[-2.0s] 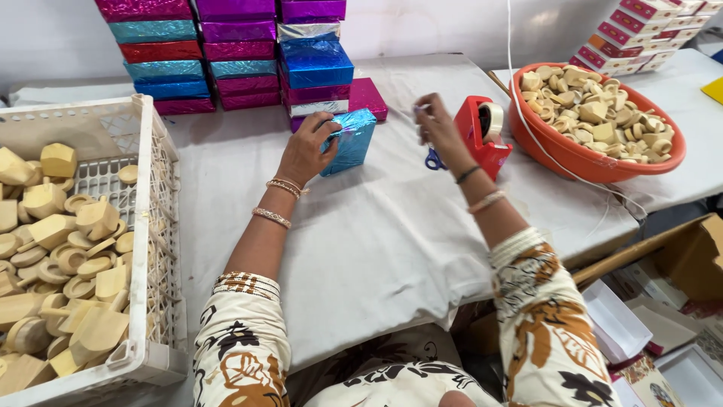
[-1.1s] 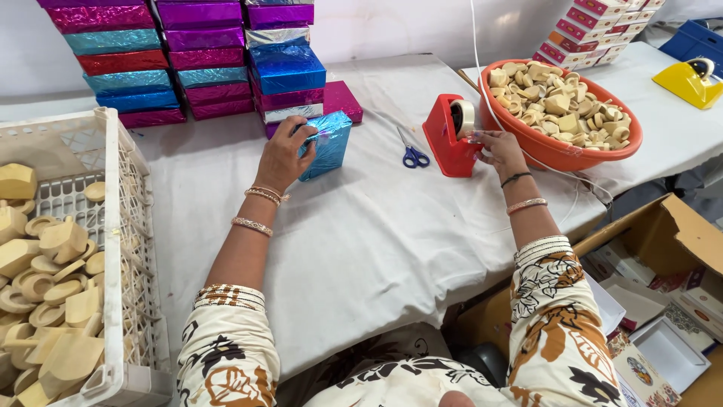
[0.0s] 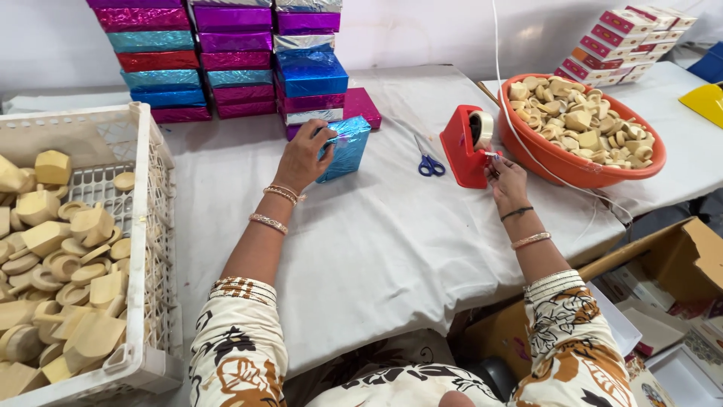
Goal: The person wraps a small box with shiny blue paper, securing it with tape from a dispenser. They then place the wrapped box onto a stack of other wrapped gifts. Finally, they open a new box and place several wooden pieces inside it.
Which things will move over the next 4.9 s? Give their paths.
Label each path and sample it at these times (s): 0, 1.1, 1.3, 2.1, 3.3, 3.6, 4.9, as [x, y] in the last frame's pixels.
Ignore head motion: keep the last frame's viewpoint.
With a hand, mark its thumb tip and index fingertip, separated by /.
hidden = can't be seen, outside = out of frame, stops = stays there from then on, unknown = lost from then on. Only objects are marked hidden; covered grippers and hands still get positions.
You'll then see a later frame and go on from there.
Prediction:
light blue foil-wrapped box: [345, 148] [344, 146] [344, 147] [345, 147] [342, 153] [343, 153] [341, 167]
piece of clear tape: [490, 155] [490, 155] [489, 156] [427, 145] [336, 124] [337, 123] hidden
left hand: [331, 146]/[332, 134] [331, 145]/[332, 135] [331, 145]/[331, 135] [332, 145]/[328, 134] [333, 146]/[328, 136] [332, 148]/[335, 126] [318, 150]/[317, 140]
right hand: [497, 156]/[495, 156] [493, 157]/[493, 158] [492, 158]/[492, 159] [429, 154]/[431, 147] [335, 132]/[340, 117] [337, 133]/[345, 112] [374, 141]/[358, 143]

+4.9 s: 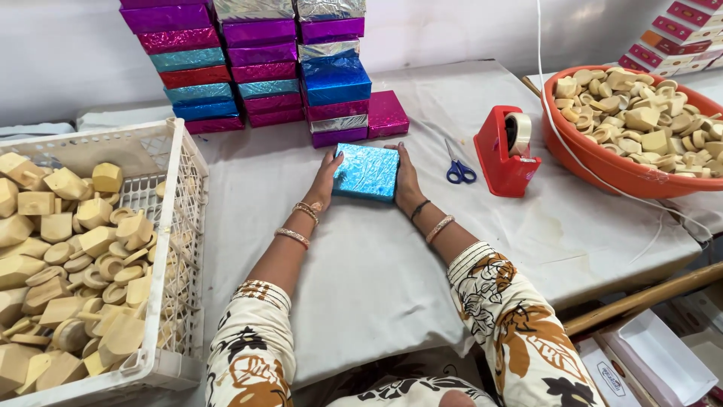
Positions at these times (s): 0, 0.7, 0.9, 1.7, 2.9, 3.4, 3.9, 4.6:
light blue foil-wrapped box: [366, 172] [362, 164] [359, 154] [325, 64] [341, 59] [343, 62] [344, 62] [328, 72]
left hand: [341, 156]/[343, 145] [340, 161]/[334, 141] [335, 149]/[327, 131] [300, 52]/[283, 48] [336, 90]/[339, 54] [328, 99]/[336, 56] [338, 88]/[339, 58] [348, 131]/[349, 128]
right hand: [399, 144]/[383, 147] [410, 139]/[394, 146] [412, 136]/[402, 141] [386, 158]/[387, 164] [390, 152]/[391, 158] [390, 153]/[391, 159] [391, 153]/[390, 160] [384, 158]/[388, 163]

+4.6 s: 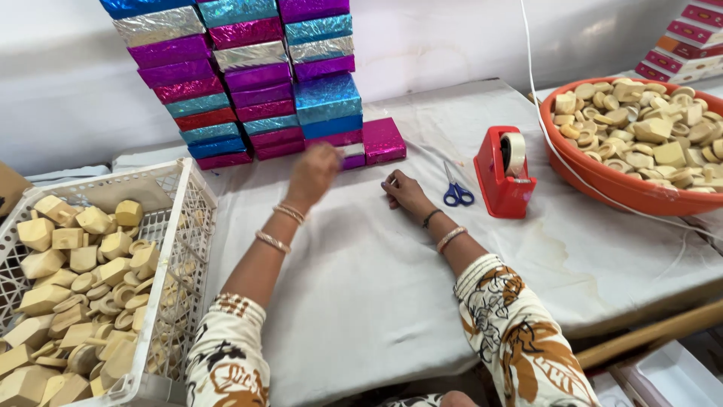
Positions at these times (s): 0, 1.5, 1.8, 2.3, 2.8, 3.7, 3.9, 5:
floral printed box lid: hidden hidden hidden [590, 350] [590, 350] [643, 396] [658, 383] [364, 215]
empty white cardboard tray: [676, 378] [676, 378] [676, 378] [673, 397] outside outside hidden hidden
left hand: [338, 162]/[340, 158] [370, 249]/[374, 233] [367, 247]/[371, 229] [367, 241]/[372, 223] [368, 239]/[373, 221] [374, 239]/[377, 222] [376, 241]/[383, 222] [383, 234]/[378, 201]
right hand: [383, 183]/[387, 187] outside [695, 332]/[685, 335] [685, 368]/[681, 344] outside [671, 368]/[685, 334] [700, 354]/[703, 330] [378, 191]/[384, 191]

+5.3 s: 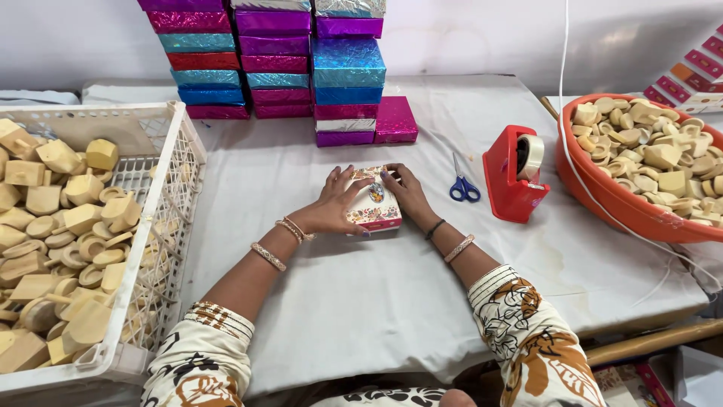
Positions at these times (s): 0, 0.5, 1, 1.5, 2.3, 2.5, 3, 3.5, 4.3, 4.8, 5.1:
magenta foil-wrapped box: [395, 119] [395, 119] [395, 119] [395, 119] [395, 119] [395, 119] [401, 123] [414, 122] [406, 106] stops
floral printed box lid: [374, 199] [370, 185] [368, 191] [353, 199] [321, 176] [296, 183] [279, 193] stops
white box base: [382, 228] [374, 212] [376, 211] [372, 202] [359, 203] [361, 205] stops
left hand: [367, 237]/[372, 181] [364, 217]/[358, 162] [372, 196]/[356, 162] [358, 181]/[348, 156] [319, 154]/[331, 135] [283, 159]/[296, 141] [353, 191]/[356, 179] [362, 200]/[361, 200] stops
right hand: [384, 174]/[385, 169] [398, 163]/[381, 161] [384, 172]/[375, 156] [370, 183]/[369, 159] [379, 187]/[378, 170] [397, 163]/[398, 158] [412, 119]/[422, 118] [432, 109]/[429, 116] [404, 112]/[420, 111] [398, 121]/[422, 122] [393, 124]/[425, 107]

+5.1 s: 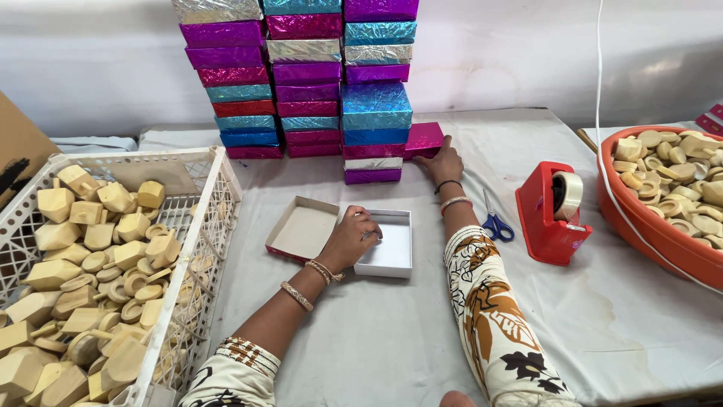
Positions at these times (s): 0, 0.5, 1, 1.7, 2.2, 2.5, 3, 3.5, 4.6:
magenta foil-wrapped box: [424, 139] [423, 139] [424, 139] [424, 139] [423, 137] [450, 117] [388, 67] [367, 89] [354, 90]
white box base: [385, 243] [385, 243] [383, 239] [384, 241] [385, 242] [386, 240] [384, 234] [386, 233] [380, 228]
left hand: [376, 237]/[378, 237] [375, 238]/[376, 239] [372, 236]/[373, 237] [374, 236]/[373, 236] [373, 237]/[373, 236] [374, 235]/[374, 234] [371, 233]/[371, 234] [371, 232]/[371, 233] [362, 224]/[361, 225]
right hand: [413, 158]/[445, 141] [414, 157]/[452, 134] [465, 158]/[476, 158] [469, 152]/[488, 157] [431, 129]/[442, 134] [471, 111]/[485, 106] [419, 61]/[429, 49] [386, 77]/[405, 68] [385, 165]/[396, 167]

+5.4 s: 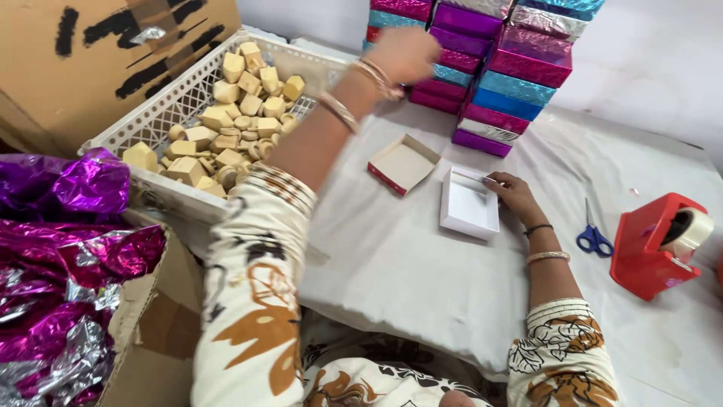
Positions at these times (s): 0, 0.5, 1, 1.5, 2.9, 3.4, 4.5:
wooden spinning top: [140, 158] [227, 140] [316, 122] [406, 104] [475, 175] hidden [451, 180]
left hand: [423, 66]/[423, 64] [169, 131]/[158, 126] [167, 131]/[139, 134] [399, 113]/[408, 89] [472, 185]/[481, 170] [461, 191]/[474, 161] [274, 166]/[271, 150]

